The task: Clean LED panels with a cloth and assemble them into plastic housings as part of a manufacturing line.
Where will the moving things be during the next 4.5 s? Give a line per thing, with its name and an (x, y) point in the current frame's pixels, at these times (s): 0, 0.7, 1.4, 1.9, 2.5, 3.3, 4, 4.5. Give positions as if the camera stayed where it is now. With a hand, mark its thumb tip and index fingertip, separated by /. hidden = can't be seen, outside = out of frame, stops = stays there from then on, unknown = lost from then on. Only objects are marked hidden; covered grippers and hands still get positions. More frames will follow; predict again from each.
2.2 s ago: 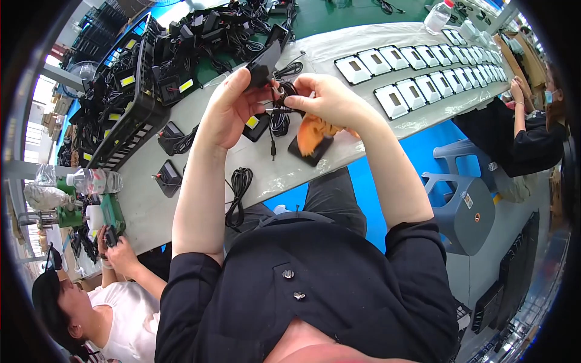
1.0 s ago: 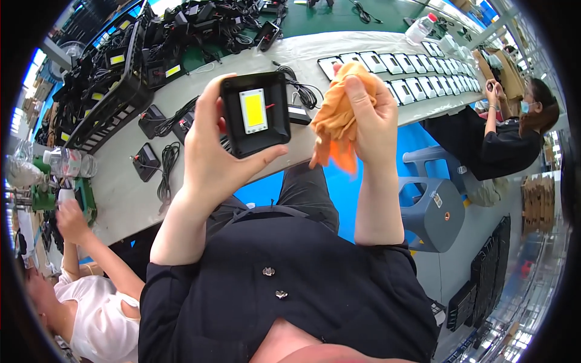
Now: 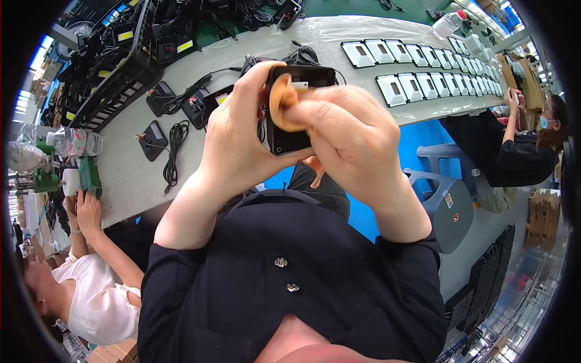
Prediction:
orange cloth: (285, 103) (374, 161) (409, 190) (422, 187) (403, 172) (375, 150) (370, 158) (329, 136)
black LED lamp with cable: (300, 109) (388, 154) (460, 162) (449, 151) (368, 116) (360, 119) (366, 123) (100, 134)
black LED lamp with cable: (254, 64) (254, 64) (242, 57) (238, 60) stops
black LED lamp with cable: hidden hidden (305, 48) (331, 59) stops
white reflector cover with black rim: (391, 91) (391, 91) (391, 91) (388, 88) (352, 113) hidden hidden hidden
left hand: (314, 147)/(275, 64) (368, 181)/(390, 103) (291, 57)/(298, 36) (382, 107)/(376, 67) (349, 135)/(356, 79) (347, 138)/(359, 88) (359, 142)/(361, 112) (121, 150)/(90, 129)
right hand: (313, 120)/(299, 116) (390, 134)/(369, 124) (453, 162)/(443, 160) (454, 159)/(442, 147) (385, 122)/(373, 110) (372, 124)/(360, 113) (368, 133)/(374, 102) (284, 99)/(279, 83)

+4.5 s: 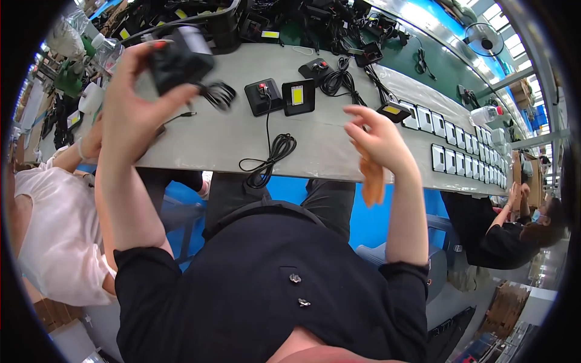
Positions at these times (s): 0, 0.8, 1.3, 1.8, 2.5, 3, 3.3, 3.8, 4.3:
orange cloth: (371, 174) (361, 168) (352, 176) (356, 173) (406, 173) (393, 101) (394, 171) (369, 160) (366, 168)
black LED lamp with cable: (181, 60) (178, 101) (178, 101) (178, 101) (178, 101) (178, 101) hidden hidden hidden
black LED lamp with cable: (298, 96) (298, 96) (349, 122) (359, 129) (391, 124) (398, 82) (409, 44) (319, 54) (314, 94)
black LED lamp with cable: (316, 70) (316, 70) (316, 70) (316, 70) (313, 81) (311, 92) (309, 100) (328, 109) (329, 120)
left hand: (189, 91)/(167, 48) (303, 142)/(312, 89) (338, 145)/(346, 99) (344, 158)/(362, 107) (367, 158)/(397, 94) (370, 122)/(403, 38) (331, 85)/outside (326, 73)/(307, 30) (303, 89)/(317, 80)
right hand: (349, 128)/(347, 111) (357, 142)/(359, 133) (349, 127)/(350, 117) (360, 153)/(360, 142) (412, 173)/(418, 164) (402, 122)/(404, 105) (408, 146)/(409, 121) (367, 111)/(361, 113) (370, 134)/(372, 125)

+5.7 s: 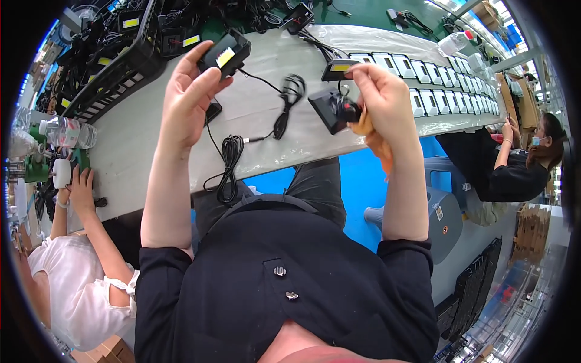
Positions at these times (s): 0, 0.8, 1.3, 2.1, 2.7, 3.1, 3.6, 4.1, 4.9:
orange cloth: (375, 141) (404, 210) (427, 198) (379, 170) (372, 167) (369, 178) (314, 145) (299, 118) (327, 138)
black LED lamp with cable: (224, 55) (253, 94) (253, 94) (253, 94) (253, 94) (253, 94) (253, 94) (253, 94) (245, 86)
black LED lamp with cable: (331, 109) (459, 165) (447, 158) (366, 126) (364, 124) (323, 139) (199, 133) (135, 127) (135, 127)
left hand: (213, 69)/(212, 44) (414, 165)/(405, 83) (406, 120)/(401, 80) (360, 144)/(359, 93) (365, 141)/(367, 108) (315, 157)/(319, 122) (199, 155)/(187, 122) (136, 133)/(122, 107) (258, 108)/(228, 67)
right hand: (355, 74)/(347, 75) (452, 177)/(441, 169) (449, 171)/(441, 166) (380, 141)/(385, 125) (373, 121)/(379, 118) (364, 126)/(368, 117) (258, 95)/(277, 70) (307, 90)/(302, 76) (346, 112)/(343, 96)

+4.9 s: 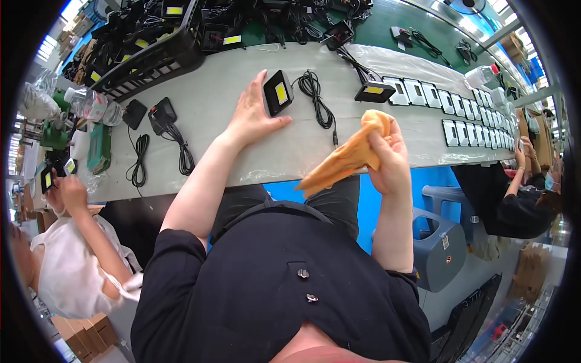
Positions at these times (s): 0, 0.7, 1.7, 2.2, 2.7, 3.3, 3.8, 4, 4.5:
orange cloth: (352, 152) (304, 164) (428, 204) (412, 213) (418, 229) (390, 204) (323, 170) (317, 164) (349, 169)
black LED lamp with cable: (278, 93) (303, 135) (403, 166) (436, 199) (429, 202) (382, 168) (300, 146) (292, 134) (326, 134)
black LED lamp with cable: (374, 92) (374, 92) (374, 92) (374, 92) (353, 66) (318, 74) stops
white reflector cover with black rim: (396, 91) (396, 91) (396, 91) (396, 91) (392, 87) (348, 122) (278, 145) (272, 144) (286, 146)
left hand: (287, 115)/(264, 71) (304, 163)/(290, 89) (376, 205)/(413, 93) (401, 131)/(411, 82) (383, 99)/(388, 64) (331, 130)/(353, 91) (276, 169)/(269, 113) (283, 170)/(266, 110) (289, 166)/(271, 117)
right hand: (373, 130)/(371, 115) (315, 166)/(307, 155) (467, 197)/(440, 181) (452, 197)/(448, 189) (443, 206)/(438, 202) (399, 177)/(400, 175) (322, 142)/(324, 137) (317, 131)/(320, 125) (354, 132)/(348, 125)

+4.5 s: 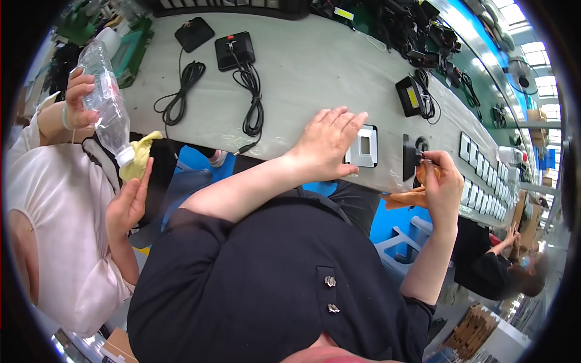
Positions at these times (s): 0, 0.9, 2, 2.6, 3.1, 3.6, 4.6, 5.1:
orange cloth: (410, 193) (380, 135) (400, 165) (420, 190) (452, 172) (449, 188) (425, 199) (438, 204)
black LED lamp with cable: (411, 157) (353, 137) (314, 71) (293, 46) stops
black LED lamp with cable: (409, 96) (409, 96) (405, 100) (436, 133) hidden hidden (419, 139) (456, 198)
left hand: (352, 165)/(363, 112) (341, 158)/(357, 111) (309, 86)/(300, 56) (413, 166)/(435, 90) (443, 167)/(441, 164) (466, 177)/(460, 170) (417, 151)/(429, 106) (424, 214)/(482, 172)
right hand: (428, 165)/(426, 156) (365, 152)/(362, 138) (413, 101)/(414, 104) (449, 145)/(432, 126) (475, 177)/(482, 159) (470, 192)/(486, 162) (440, 193)/(436, 185) (436, 213)/(446, 205)

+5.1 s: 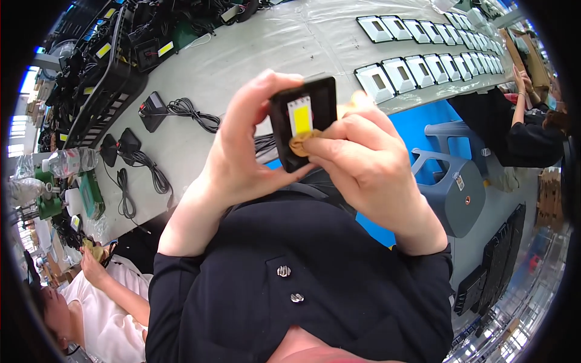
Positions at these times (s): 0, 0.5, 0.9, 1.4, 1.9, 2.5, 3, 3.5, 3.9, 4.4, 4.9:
orange cloth: (306, 142) (321, 122) (388, 149) (424, 167) (420, 109) (398, 106) (309, 86) (239, 81) (259, 75) (447, 157) (440, 170)
black LED lamp with cable: (303, 122) (321, 143) (374, 148) (425, 124) (339, 106) (326, 108) (328, 104) (267, 137) (211, 155) (161, 138) (192, 126)
black LED lamp with cable: hidden hidden hidden (201, 40) (201, 40) (201, 40) (201, 40) (201, 40) (222, 17) (486, 120) (464, 145)
white reflector cover with black rim: (375, 83) (375, 83) (375, 83) (375, 83) (317, 108) hidden hidden hidden hidden hidden hidden
left hand: (314, 160)/(274, 66) (320, 174)/(295, 88) (358, 197)/(355, 75) (372, 113)/(356, 49) (322, 128)/(303, 69) (330, 128)/(318, 81) (324, 121)/(317, 91) (278, 156)/(262, 123) (226, 173)/(203, 143) (168, 144)/(151, 122) (299, 94)/(299, 49)
right hand: (324, 150)/(313, 136) (338, 149)/(333, 136) (386, 150)/(385, 111) (439, 136)/(427, 134) (354, 102)/(366, 104) (335, 101)/(347, 102) (342, 129)/(347, 109) (204, 68)/(205, 54) (234, 46)/(244, 38) (462, 121)/(452, 92) (461, 147)/(449, 134)

